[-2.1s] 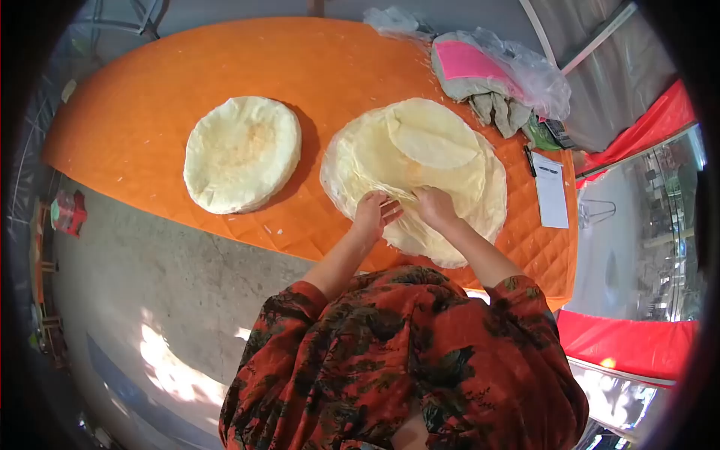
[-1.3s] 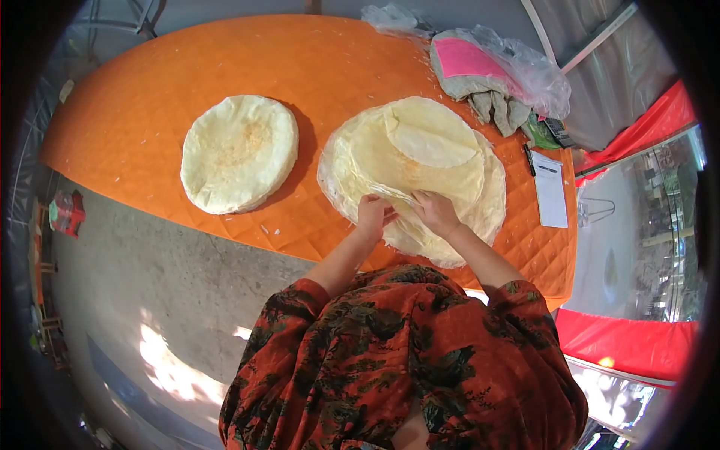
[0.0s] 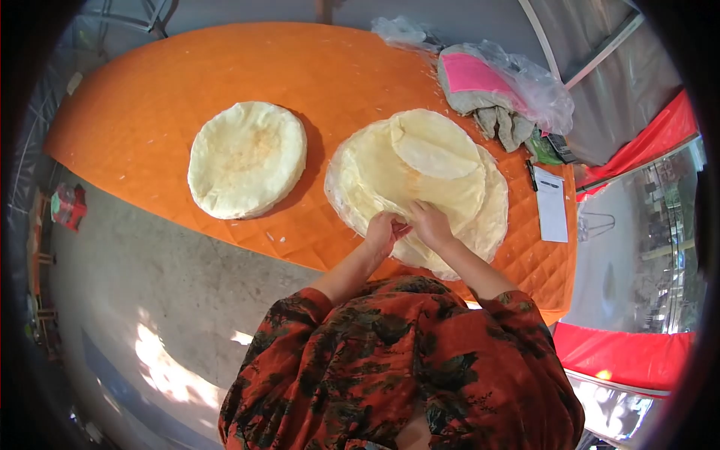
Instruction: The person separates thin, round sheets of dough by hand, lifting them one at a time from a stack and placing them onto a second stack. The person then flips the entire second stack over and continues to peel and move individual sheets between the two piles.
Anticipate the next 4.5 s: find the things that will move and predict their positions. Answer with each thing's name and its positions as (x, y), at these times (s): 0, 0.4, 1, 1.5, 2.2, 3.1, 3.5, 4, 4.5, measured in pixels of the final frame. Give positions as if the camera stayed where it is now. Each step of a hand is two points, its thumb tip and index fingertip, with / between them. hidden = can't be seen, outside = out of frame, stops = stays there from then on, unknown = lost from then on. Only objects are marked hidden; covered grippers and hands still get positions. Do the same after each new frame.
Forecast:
bunch of thin round dough sheets: (421, 164) (422, 161) (431, 146) (444, 89) (423, 169) (427, 152) (455, 130) (436, 190) (455, 183)
left hand: (395, 215)/(399, 213) (392, 216)/(397, 215) (402, 218)/(397, 210) (400, 216)/(394, 207) (389, 215)/(375, 208) (392, 208)/(394, 205) (391, 190)/(409, 184) (395, 211)/(396, 204) (411, 205)/(419, 206)
right hand: (415, 219)/(412, 205) (424, 216)/(421, 203) (460, 149)/(460, 140) (466, 128)/(466, 129) (429, 219)/(421, 210) (449, 183)/(439, 172) (527, 151)/(523, 138) (485, 208)/(484, 204) (445, 244)/(448, 222)

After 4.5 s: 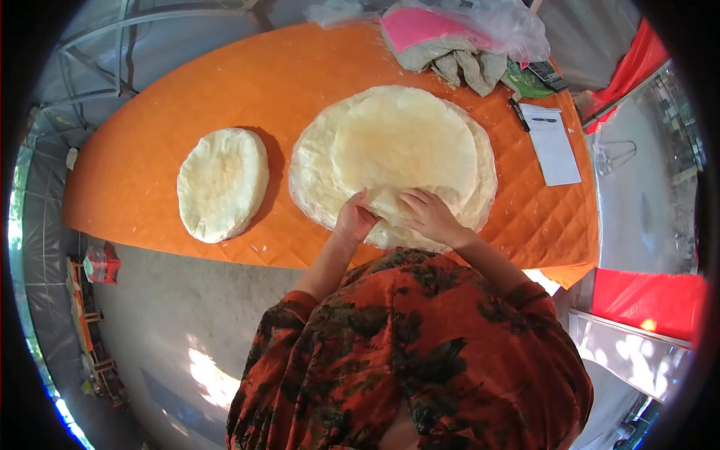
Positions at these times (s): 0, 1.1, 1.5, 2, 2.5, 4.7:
bunch of thin round dough sheets: (405, 151) (398, 150) (397, 151) (396, 145) (396, 153) (405, 172)
left hand: (363, 188)/(377, 185) (369, 208)/(368, 195) (372, 206)/(371, 200) (366, 199)/(374, 194) (358, 193)/(373, 185) (374, 222)/(374, 212)
right hand: (407, 220)/(405, 196) (406, 208)/(397, 192) (404, 212)/(397, 195) (417, 196)/(411, 186) (403, 221)/(405, 195) (472, 191)/(461, 186)

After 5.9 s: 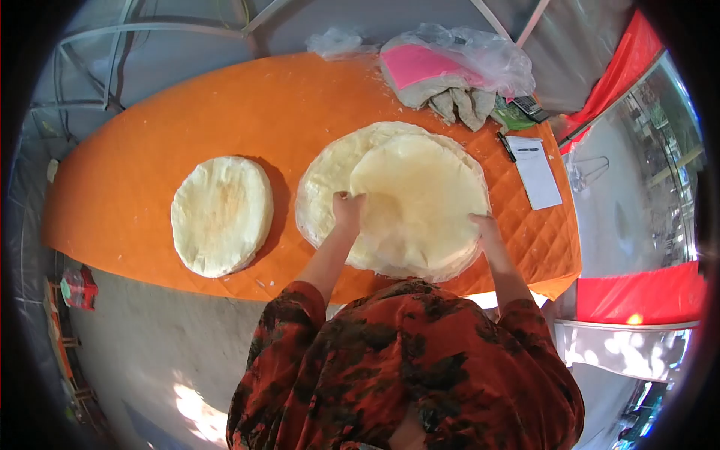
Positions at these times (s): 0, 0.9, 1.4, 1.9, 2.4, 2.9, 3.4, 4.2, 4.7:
bunch of thin round dough sheets: (416, 202) (418, 207) (251, 200) (217, 215) stops
left hand: (364, 196)/(348, 194) (366, 207)/(361, 204) (192, 230)/(190, 218) (175, 247)/(176, 240) (174, 244)/(170, 243) (176, 223)/(160, 210) (189, 212)/(177, 199) (202, 188)/(195, 172) (179, 260)/(163, 246)
right hand: (470, 215)/(468, 207) (467, 218)/(470, 206) (308, 177)/(313, 156) (245, 185)/(249, 176) (256, 173)/(266, 173) (234, 183)/(241, 159) (239, 193)/(244, 168) (223, 271)/(209, 254) (224, 226)/(221, 205)

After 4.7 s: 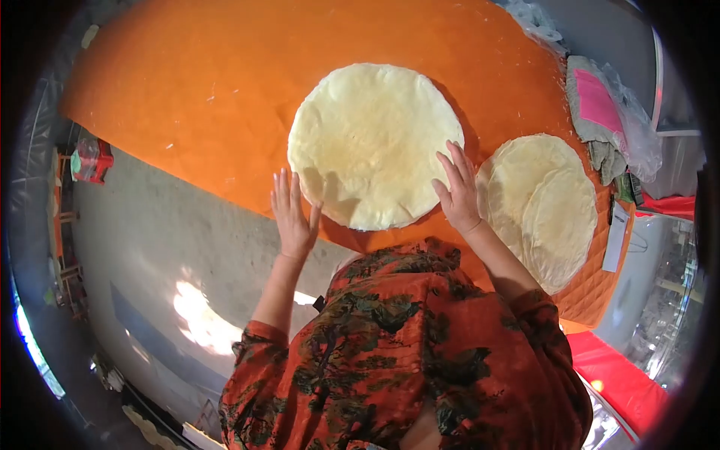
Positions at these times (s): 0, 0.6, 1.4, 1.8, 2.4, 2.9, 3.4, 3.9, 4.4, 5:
left hand: (318, 199)/(294, 172) (306, 218)/(313, 218) (355, 237)/(354, 218) (357, 242)/(361, 221) (353, 243)/(356, 226) (353, 242)/(357, 228) (363, 240)/(371, 234) (363, 225)/(372, 227) stops
right hand: (427, 188)/(433, 161) (383, 202)/(369, 192) (387, 202)/(375, 192) (381, 208)/(377, 197) (387, 203)/(378, 193) (392, 221)/(373, 202) (400, 202)/(384, 193) (399, 207)/(380, 198) (403, 205)/(385, 195) (393, 216)/(377, 206)

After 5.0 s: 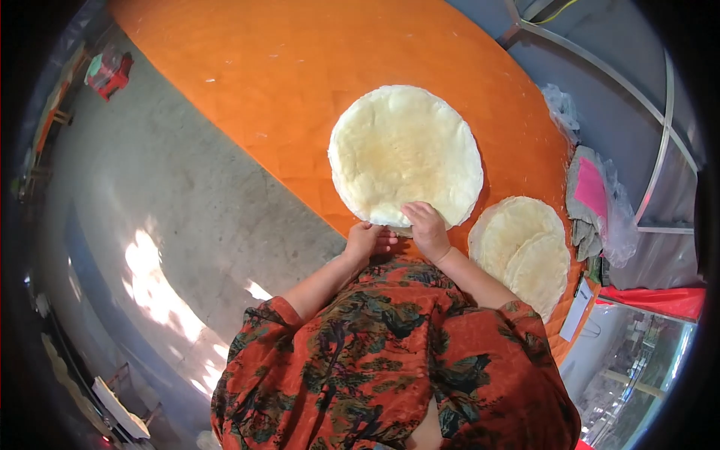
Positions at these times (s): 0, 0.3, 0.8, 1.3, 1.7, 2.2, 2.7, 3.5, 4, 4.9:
left hand: (381, 224)/(388, 229) (382, 225)/(385, 233) (388, 219)/(389, 237) (383, 226)/(388, 239) (382, 228)/(389, 238) (386, 230)/(386, 242) (403, 225)/(405, 215) (423, 228)/(423, 207) (376, 134)/(359, 109) (520, 323)/(518, 316)
right hand: (415, 221)/(405, 207) (411, 227)/(405, 210) (418, 216)/(406, 202) (412, 218)/(402, 205) (410, 220)/(401, 206) (404, 233)/(399, 207) (423, 159)/(425, 137) (417, 89)/(432, 70) (462, 209)/(478, 192) (516, 332)/(528, 317)

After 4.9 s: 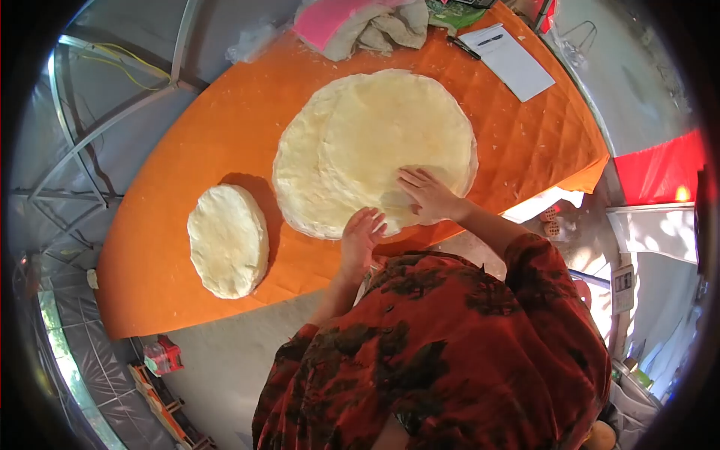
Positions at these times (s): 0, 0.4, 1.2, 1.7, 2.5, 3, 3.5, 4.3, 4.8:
thin round dough sheet: (399, 139) (395, 130) (383, 117) (357, 51) (391, 148) (336, 88) (385, 124) (384, 138) (352, 3)
left hand: (368, 218)/(370, 209) (374, 199)/(375, 192) (392, 202)/(390, 197) (394, 204)/(396, 202) (403, 210)/(408, 201) (372, 218)/(363, 213) (370, 207)/(363, 207) (387, 201)/(386, 194) (390, 206)/(373, 201)
right hand: (413, 207)/(400, 182) (413, 190)/(405, 176) (414, 140)/(409, 143) (360, 7)/(365, 7) (417, 201)/(413, 192) (391, 85)/(367, 84) (408, 166)/(397, 163) (403, 199)/(397, 183) outside

